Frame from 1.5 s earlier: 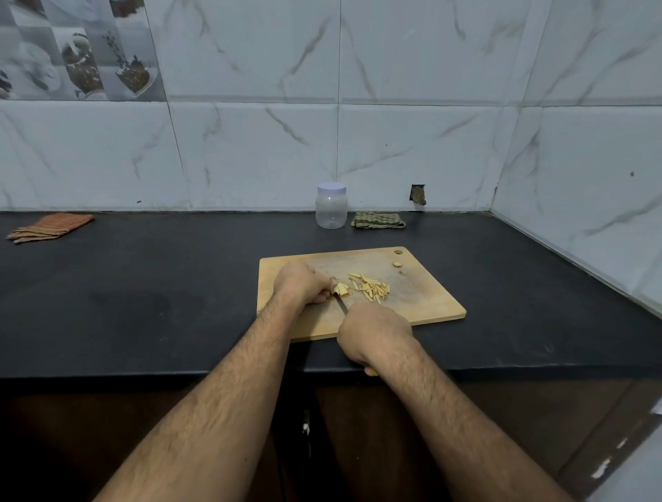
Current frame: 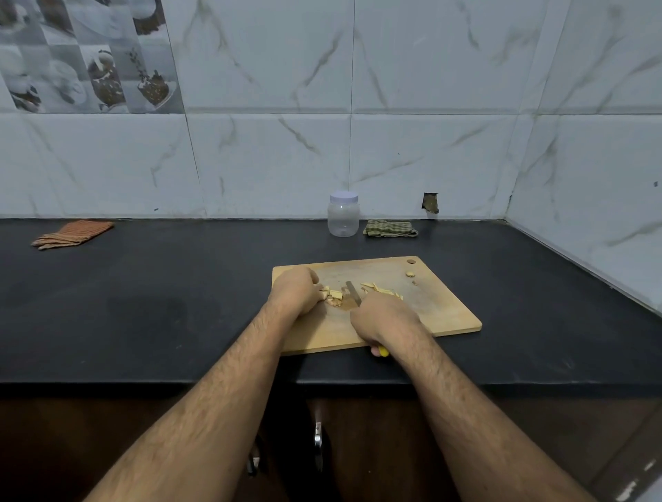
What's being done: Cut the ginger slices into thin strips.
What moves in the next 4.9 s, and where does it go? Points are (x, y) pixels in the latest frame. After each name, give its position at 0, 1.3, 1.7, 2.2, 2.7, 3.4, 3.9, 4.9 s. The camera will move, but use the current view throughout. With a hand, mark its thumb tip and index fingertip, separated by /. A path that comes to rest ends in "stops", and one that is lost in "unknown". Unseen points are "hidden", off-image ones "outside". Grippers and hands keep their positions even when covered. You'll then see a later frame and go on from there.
small knife with yellow handle: (358, 300) (372, 319) (368, 317) (365, 315) (372, 323) (362, 315) (369, 322) (370, 322)
ginger slice: (334, 301) (352, 305) stops
left hand: (320, 288)/(317, 280) (347, 304)/(354, 306) (348, 303)/(350, 306) (348, 304)/(350, 306) (349, 304)/(349, 306) stops
right hand: (364, 315)/(367, 326) (383, 335)/(383, 342) (374, 332)/(376, 335) (377, 332)/(375, 332) (382, 343)/(381, 340) (373, 340)/(369, 330) (380, 343)/(377, 337) (379, 342)/(380, 340)

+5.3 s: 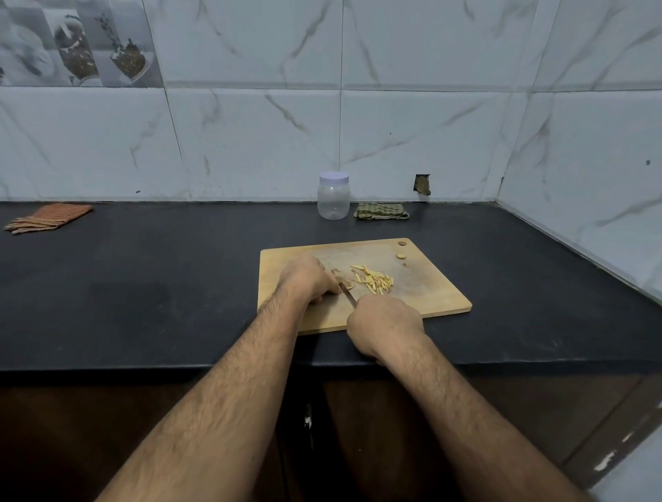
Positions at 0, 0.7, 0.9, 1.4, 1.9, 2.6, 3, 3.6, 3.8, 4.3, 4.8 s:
small knife with yellow handle: (353, 302) (361, 311) (365, 310) (361, 305) (368, 301) (363, 294) (361, 301) (361, 294) (361, 293) (351, 293) (351, 301)
ginger slice: hidden hidden hidden (325, 278) (326, 278) (339, 287) stops
left hand: (340, 288)/(332, 289) (342, 287)/(331, 289) (336, 287)/(335, 289) (311, 268)/(318, 271) (320, 274)/(318, 279) (337, 286)/(339, 286) (332, 285)/(340, 286) (339, 289)/(338, 288) (341, 287)/(341, 285) (344, 286)/(340, 287) (339, 287)/(341, 287)
right hand: (363, 319)/(360, 316) (372, 332)/(370, 330) (376, 329)/(374, 332) (370, 315)/(373, 326) (375, 312)/(380, 324) (374, 309)/(361, 274) (372, 313)/(353, 280) (376, 307)/(354, 276) (375, 307)/(355, 274) (365, 310)/(345, 279) (366, 322)/(347, 285)

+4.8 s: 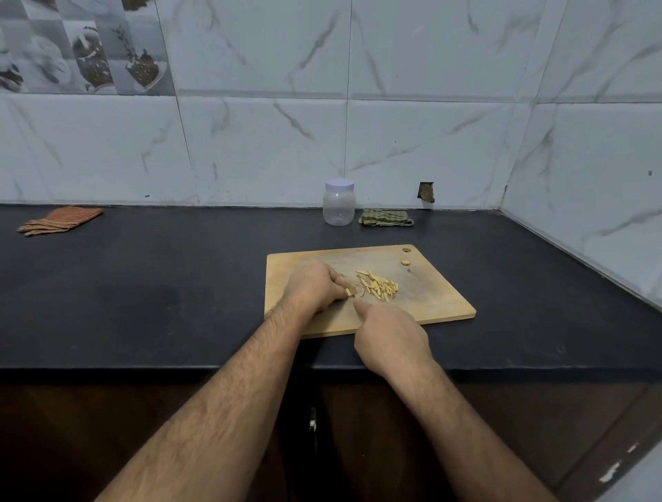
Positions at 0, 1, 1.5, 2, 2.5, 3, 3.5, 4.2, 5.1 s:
right hand: (371, 326)/(352, 290) (370, 322)/(353, 287) (367, 315)/(353, 283) (366, 314)/(350, 282) (372, 318)/(358, 285) (366, 313)/(350, 284) (373, 326)/(358, 290) (371, 314)/(353, 286) (374, 311)/(357, 284)

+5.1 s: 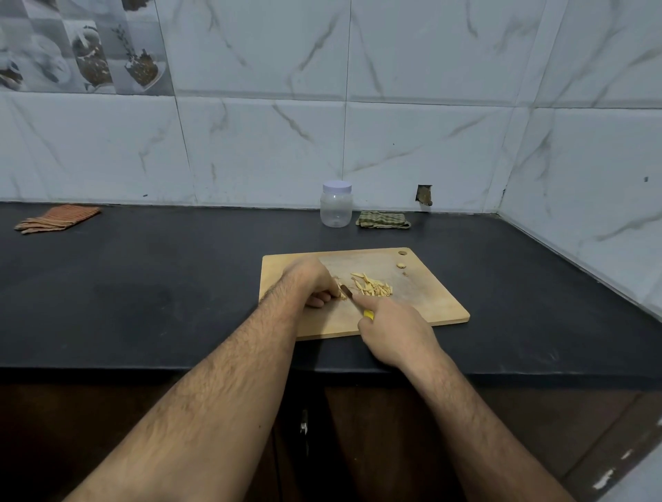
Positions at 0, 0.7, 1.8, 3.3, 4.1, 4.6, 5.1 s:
ginger slice: hidden hidden hidden (335, 282) (342, 296) stops
left hand: (339, 294)/(332, 294) (338, 295)/(332, 296) (336, 293)/(335, 296) (332, 282)/(328, 288) (341, 296)/(340, 292) (333, 294)/(341, 292) (334, 292)/(340, 284)

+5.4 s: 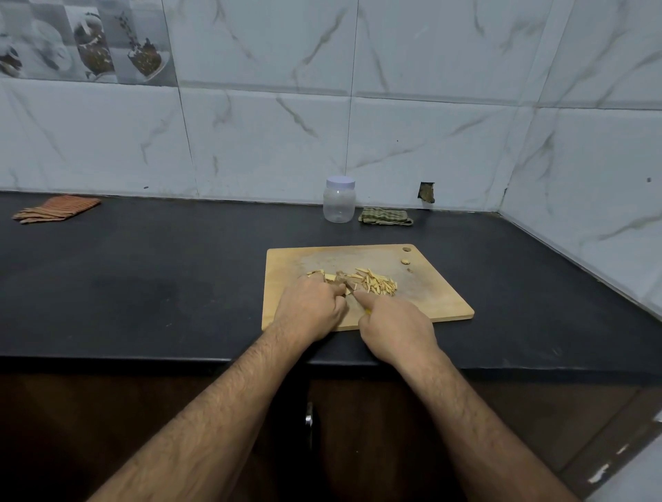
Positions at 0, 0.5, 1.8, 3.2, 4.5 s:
left hand: (340, 287)/(344, 277) (340, 288)/(343, 278) (341, 287)/(339, 289) (340, 281)/(336, 289) (337, 284)/(333, 292)

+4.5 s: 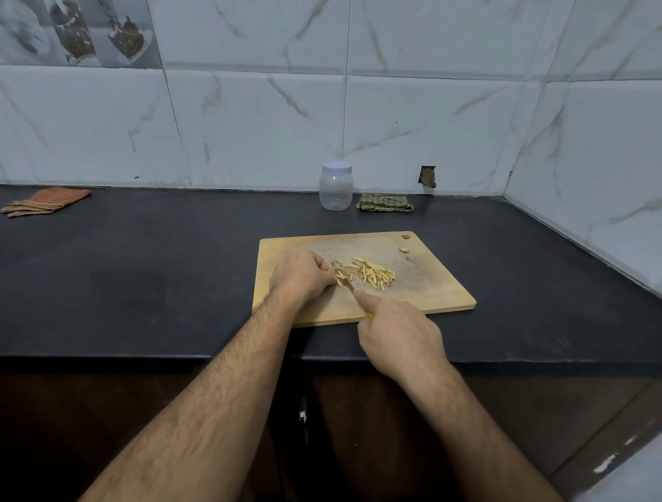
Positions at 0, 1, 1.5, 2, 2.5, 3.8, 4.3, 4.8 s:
small knife with yellow handle: (360, 302) (350, 295) (359, 296) (369, 288) (355, 288) (349, 285) stops
ginger slice: (340, 278) (339, 278) (340, 278) (350, 269) hidden hidden hidden hidden
ginger slice: hidden hidden hidden (324, 268) (328, 267) (337, 279) stops
left hand: (332, 275)/(328, 283) (336, 277)/(325, 278) (332, 276)/(325, 278) (304, 258)/(311, 256) (318, 264)/(329, 265) (336, 285)/(333, 280) stops
right hand: (371, 311)/(354, 278) (360, 303)/(344, 274) (369, 304)/(356, 271) (380, 300)/(365, 269) (363, 298)/(353, 269) (360, 298)/(344, 266) (358, 299)/(338, 266) (362, 306)/(345, 270)

